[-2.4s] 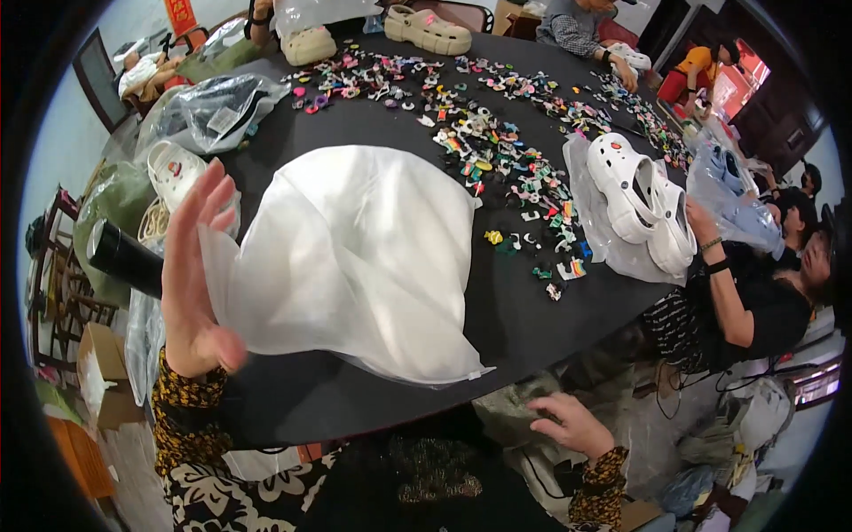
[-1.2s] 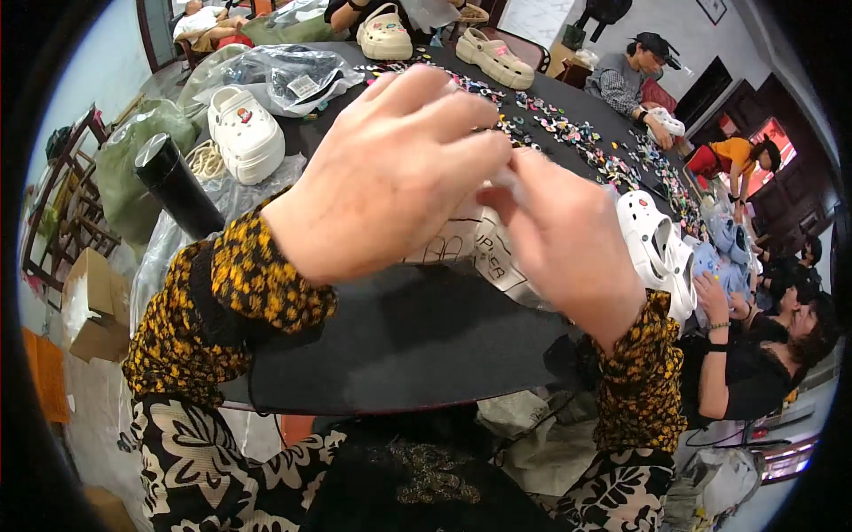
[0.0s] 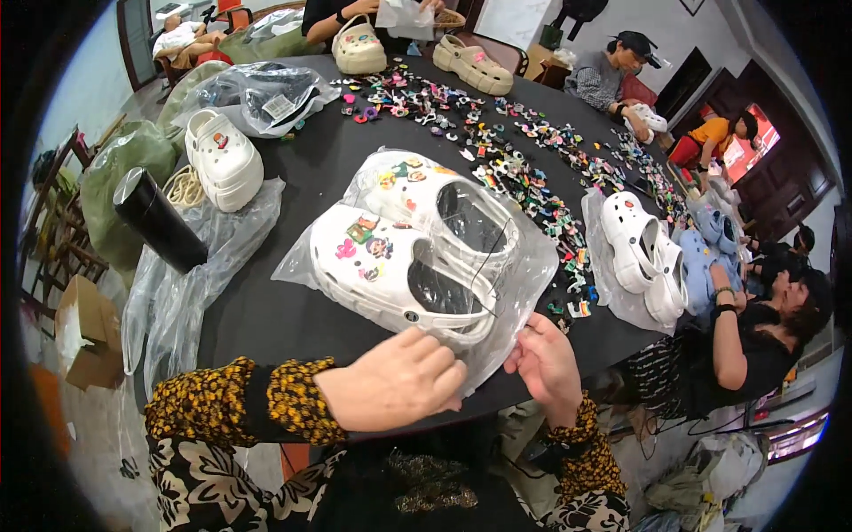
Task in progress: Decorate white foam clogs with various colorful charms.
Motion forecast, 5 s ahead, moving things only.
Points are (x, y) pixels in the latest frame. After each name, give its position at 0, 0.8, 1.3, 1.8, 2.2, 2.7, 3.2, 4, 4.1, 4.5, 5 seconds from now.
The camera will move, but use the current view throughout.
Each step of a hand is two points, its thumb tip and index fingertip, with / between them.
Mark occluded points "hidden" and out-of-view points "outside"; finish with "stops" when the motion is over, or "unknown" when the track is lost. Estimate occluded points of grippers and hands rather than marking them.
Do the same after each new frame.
clear plastic zip bag with frosted back: (426, 259) (425, 264) (431, 263) (434, 261) (426, 271) (426, 284) (422, 289) (416, 275) (418, 274) (419, 275) (432, 280)
white clog with pink heart charm: (397, 275) (403, 280) (411, 278) (411, 278) (395, 282) (386, 281) (382, 273) (372, 264) (375, 264) (386, 260) (408, 282)
white clog with orange and green charms: (433, 206) (443, 215) (456, 215) (458, 215) (452, 222) (456, 232) (452, 232) (439, 214) (439, 212) (442, 214) (448, 214)
left hand: (450, 403)/(449, 371) (439, 389)/(431, 385) (428, 384)/(421, 380) (429, 394)/(423, 389) (383, 411)/(384, 407) (356, 436)/(344, 410) (401, 372)/(403, 334) (401, 325)/(394, 324) (409, 334)/(402, 327) (405, 331)/(402, 315) (319, 226)/(315, 216)
right hand: (522, 327)/(508, 314) (491, 356)/(480, 350) (472, 379)/(472, 361) (466, 381)/(459, 371) (522, 326)/(523, 318) (567, 289)/(571, 282) (537, 320)/(540, 307) (436, 307)/(452, 255) (434, 302)/(453, 253) (447, 282)/(448, 265) (470, 272)/(466, 261)

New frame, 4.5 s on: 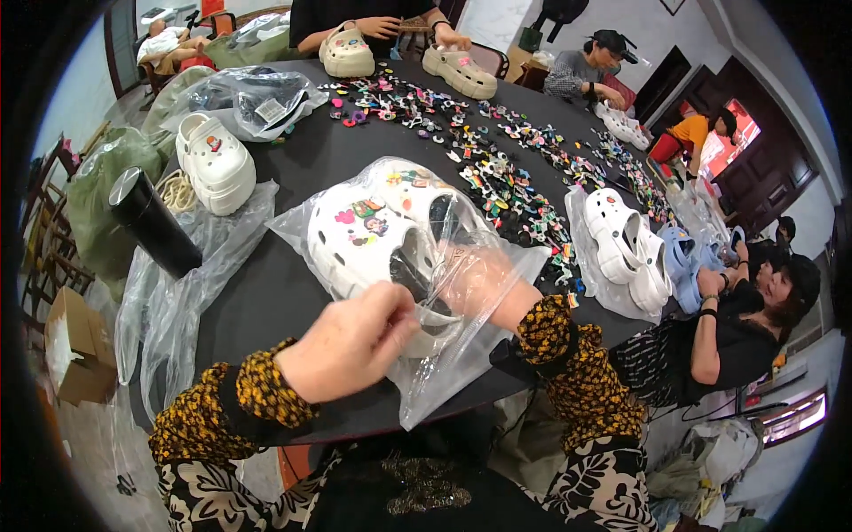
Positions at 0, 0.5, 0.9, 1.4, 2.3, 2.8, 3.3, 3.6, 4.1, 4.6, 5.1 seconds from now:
clear plastic zip bag with frosted back: (413, 273) (425, 277) (449, 275) (433, 282) (459, 300) (397, 291) (334, 246) (358, 272) (331, 249) (366, 217) (366, 217)
white clog with pink heart charm: (379, 259) (402, 280) (437, 312) (476, 343) (497, 384) (520, 370) (534, 289) (496, 297) (480, 304) (455, 257) (453, 240)
white clog with orange and green charms: (433, 213) (439, 212) (460, 211) (491, 250) (506, 290) (531, 285) (584, 232) (551, 249) (538, 267) (536, 279) (473, 315)
left hand: (406, 324)/(403, 309) (316, 226)/(311, 217) (324, 202)/(333, 203) (304, 190)/(316, 200) (344, 202)/(346, 158) (300, 190)/(295, 201) (228, 171)/(232, 167) (316, 225)/(327, 188) (388, 334)/(401, 307) (339, 244)/(363, 206) (411, 300)/(413, 269)
right hand: (440, 278)/(440, 262) (462, 268)/(457, 257) (540, 297)/(517, 273) (566, 318)/(552, 296) (581, 354)/(563, 336) (595, 339)/(583, 322) (603, 293)/(598, 279) (559, 293)/(551, 285) (529, 364)/(527, 345) (491, 309)/(483, 267) (481, 347)/(484, 316)

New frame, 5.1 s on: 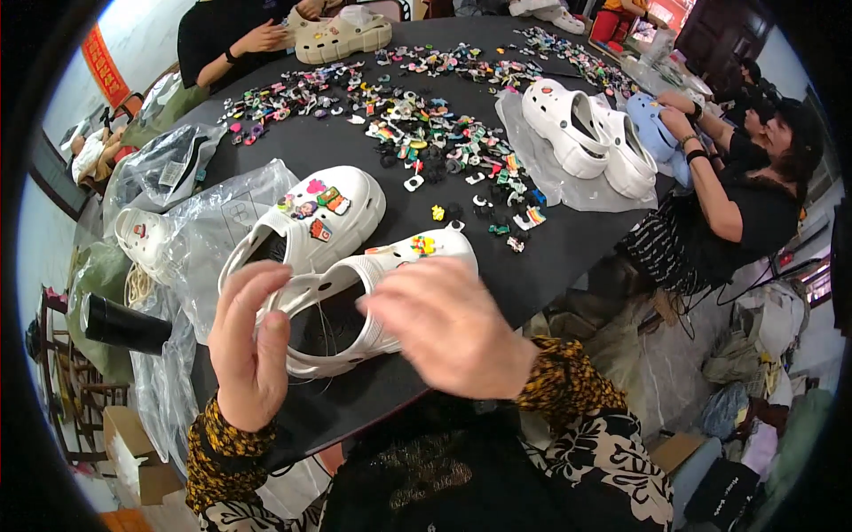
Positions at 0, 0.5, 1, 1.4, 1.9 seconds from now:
white clog with orange and green charms: (373, 295) (384, 301) (381, 297) (364, 258) (351, 262)
left hand: (285, 311)/(286, 274) (352, 312)/(349, 280) (373, 266)/(383, 266) (356, 240)/(361, 245) (360, 214)/(366, 232)
right hand: (403, 325)/(381, 294) (480, 285)/(479, 248) (470, 294)/(470, 250) (450, 270)/(445, 225) (418, 321)/(395, 293)

